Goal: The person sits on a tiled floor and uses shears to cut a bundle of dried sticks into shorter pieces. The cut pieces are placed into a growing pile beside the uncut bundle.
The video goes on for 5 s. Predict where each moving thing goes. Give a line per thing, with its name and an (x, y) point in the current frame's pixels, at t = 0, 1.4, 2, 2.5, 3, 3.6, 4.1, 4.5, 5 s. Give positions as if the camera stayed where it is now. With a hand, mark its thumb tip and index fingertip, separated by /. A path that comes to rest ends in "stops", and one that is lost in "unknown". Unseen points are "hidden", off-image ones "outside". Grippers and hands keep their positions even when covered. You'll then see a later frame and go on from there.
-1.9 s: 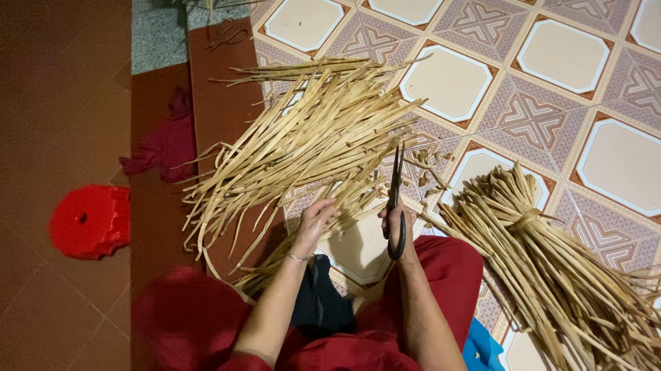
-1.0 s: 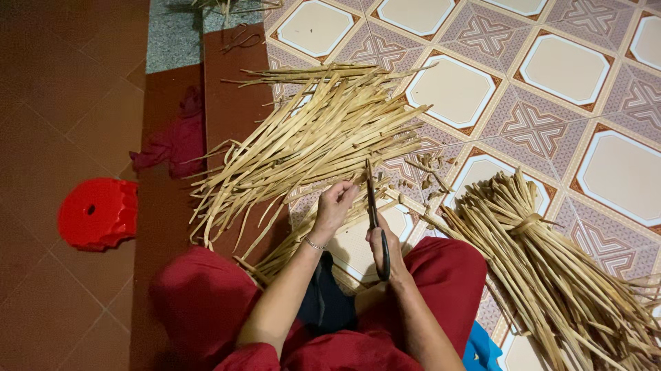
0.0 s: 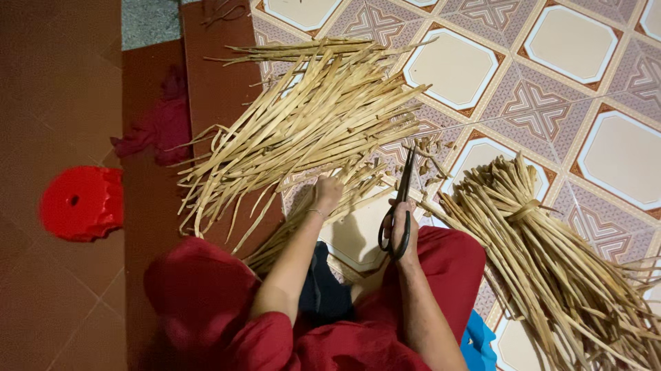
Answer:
black metal scissors: (401, 202) (405, 195) (384, 204) (407, 206) (392, 204) (385, 205) (379, 210) stops
small bunch of dried stalks: (320, 204) (329, 204) (329, 203) (316, 209) (319, 204) (331, 214) stops
left hand: (339, 182)/(336, 183) (353, 197)/(344, 210) (359, 179)/(360, 187) (326, 195)/(326, 189) (337, 186)/(335, 184) (355, 196)/(355, 206) (361, 177)/(357, 180) (360, 179)/(353, 187) (357, 179)/(356, 180)
right hand: (405, 205)/(390, 204) (404, 198)/(397, 204) (382, 207)/(379, 206) (418, 203)/(396, 207) (396, 203)/(383, 205) (384, 209)/(383, 201) (381, 215)/(378, 202) (376, 216)/(379, 204) (375, 216)/(375, 213)

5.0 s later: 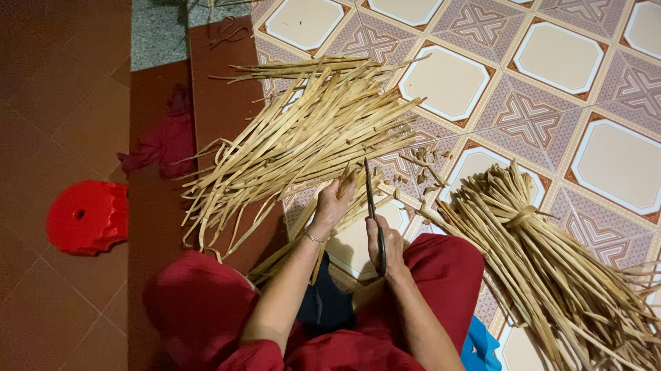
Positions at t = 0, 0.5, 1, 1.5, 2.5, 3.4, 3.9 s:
black metal scissors: (373, 216) (375, 215) (403, 209) (397, 209) (373, 218) stops
left hand: (353, 186)/(352, 187) (354, 189)/(355, 190) (335, 203)/(335, 199) (343, 195)/(341, 197) (352, 183)/(350, 179) (354, 184)/(354, 183) (356, 184)/(356, 183)
right hand: (372, 221)/(371, 219) (371, 221)/(370, 213) (401, 210)/(393, 210) (398, 211)/(388, 213) (374, 221)/(365, 216) (376, 224)/(363, 220) (371, 227)/(373, 213)

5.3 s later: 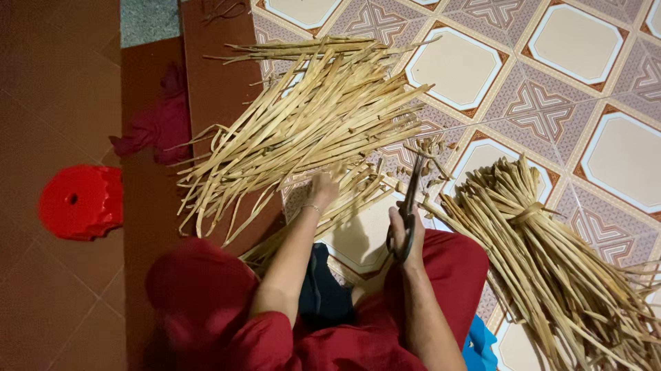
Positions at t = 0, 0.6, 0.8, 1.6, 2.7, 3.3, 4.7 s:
black metal scissors: (407, 207) (388, 207) (391, 205) (390, 209) (380, 212) (380, 215) (390, 208)
small bunch of dried stalks: (318, 206) (325, 208) (327, 211) (329, 215) (331, 213) (332, 213) (321, 209)
left hand: (336, 188)/(336, 188) (350, 184)/(347, 187) (354, 196)/(354, 192) (356, 203)/(357, 195) (358, 183)/(357, 184) (359, 183)/(357, 193) (350, 191)/(337, 197)
right hand: (394, 211)/(398, 207) (388, 210)/(381, 209) (391, 211)/(384, 204) (388, 213)/(386, 204) (376, 219)/(380, 212) (381, 219)/(374, 213) (389, 213)/(388, 204)

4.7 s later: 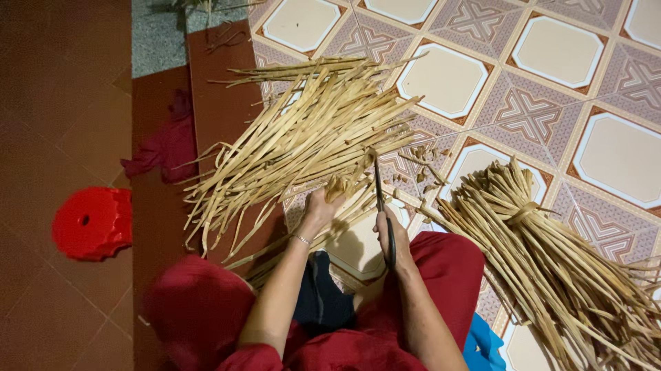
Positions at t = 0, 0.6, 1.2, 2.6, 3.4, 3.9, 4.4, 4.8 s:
black metal scissors: (383, 210) (379, 211) (376, 215) (406, 215) (390, 215) (382, 216) stops
small bunch of dried stalks: (318, 216) (327, 219) (332, 218) (325, 223) (337, 227) stops
left hand: (345, 198)/(333, 204) (354, 201)/(349, 207) (357, 186)/(355, 191) (357, 201)/(350, 209) (362, 201)/(356, 206) (366, 193)/(364, 200) (365, 192)/(362, 199) (359, 188)/(357, 195)
right hand: (382, 215)/(381, 208) (381, 215)/(376, 216) (378, 218)/(371, 216) (412, 214)/(397, 212) (384, 221)/(388, 209) (385, 221)/(380, 211) (385, 220)/(373, 216) (385, 222)/(373, 220)

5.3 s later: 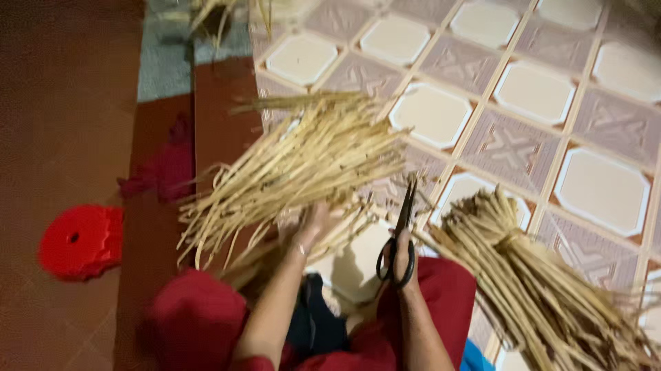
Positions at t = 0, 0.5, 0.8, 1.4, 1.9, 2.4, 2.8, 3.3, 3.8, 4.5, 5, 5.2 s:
black metal scissors: (401, 231) (395, 238) (393, 238) (376, 236) (372, 238) (372, 240) (396, 235) (401, 241) (387, 236) (382, 238) (370, 243) (369, 243)
small bunch of dried stalks: (308, 231) (315, 254) (316, 251) (324, 248) (329, 245) (330, 248) (310, 236) (311, 255) (310, 241) (308, 241) (326, 243) (325, 244)
left hand: (343, 210)/(337, 201) (343, 244)/(344, 240) (348, 236)/(343, 232) (347, 222)/(349, 218) (355, 215)/(351, 216) (353, 217)/(346, 221) (341, 214)/(334, 204) (335, 242)/(335, 238) (335, 229)/(335, 222) (339, 228)/(330, 235) (348, 221)/(346, 222) (351, 222)/(346, 223)
right hand: (407, 230)/(389, 232) (398, 237)/(386, 239) (394, 237)/(383, 239) (376, 241)/(370, 230) (372, 244)/(370, 232) (373, 245)/(367, 241) (403, 238)/(385, 237) (395, 236)/(388, 248) (391, 236)/(381, 256) (380, 241)/(378, 238) (372, 246)/(364, 245) (373, 246)/(365, 247)

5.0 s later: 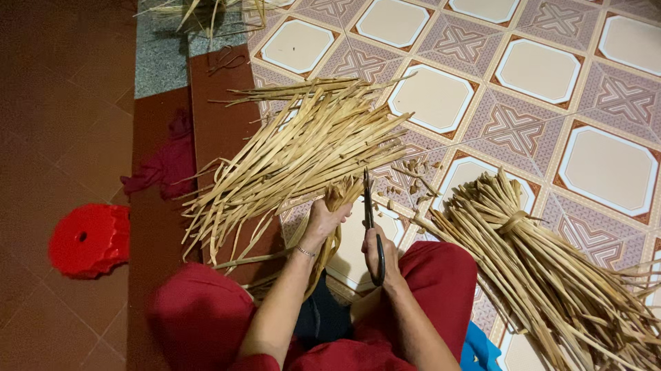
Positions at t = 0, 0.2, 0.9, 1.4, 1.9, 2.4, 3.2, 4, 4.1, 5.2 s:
black metal scissors: (371, 226) (370, 226) (394, 223) (385, 222) (391, 218) (394, 218) (389, 223) (361, 232) stops
small bunch of dried stalks: (327, 229) (327, 230) (302, 240) (310, 233) (317, 229) (322, 231) (335, 226) (296, 141) (311, 146) hidden
left hand: (349, 206)/(347, 207) (351, 206)/(347, 207) (322, 225)/(326, 217) (329, 218)/(326, 206) (339, 219)/(335, 219) (347, 219)/(341, 225) (356, 203)/(350, 205) (320, 117)/(311, 112) (341, 129)/(329, 122) (345, 158)/(333, 114)
right hand: (373, 228)/(366, 229) (374, 228)/(366, 230) (382, 226)/(388, 220) (388, 223)/(379, 227) (393, 219)/(385, 230) (393, 221)/(386, 229) (391, 224)/(379, 224) (350, 240)/(366, 220) (339, 226)/(358, 195) unknown

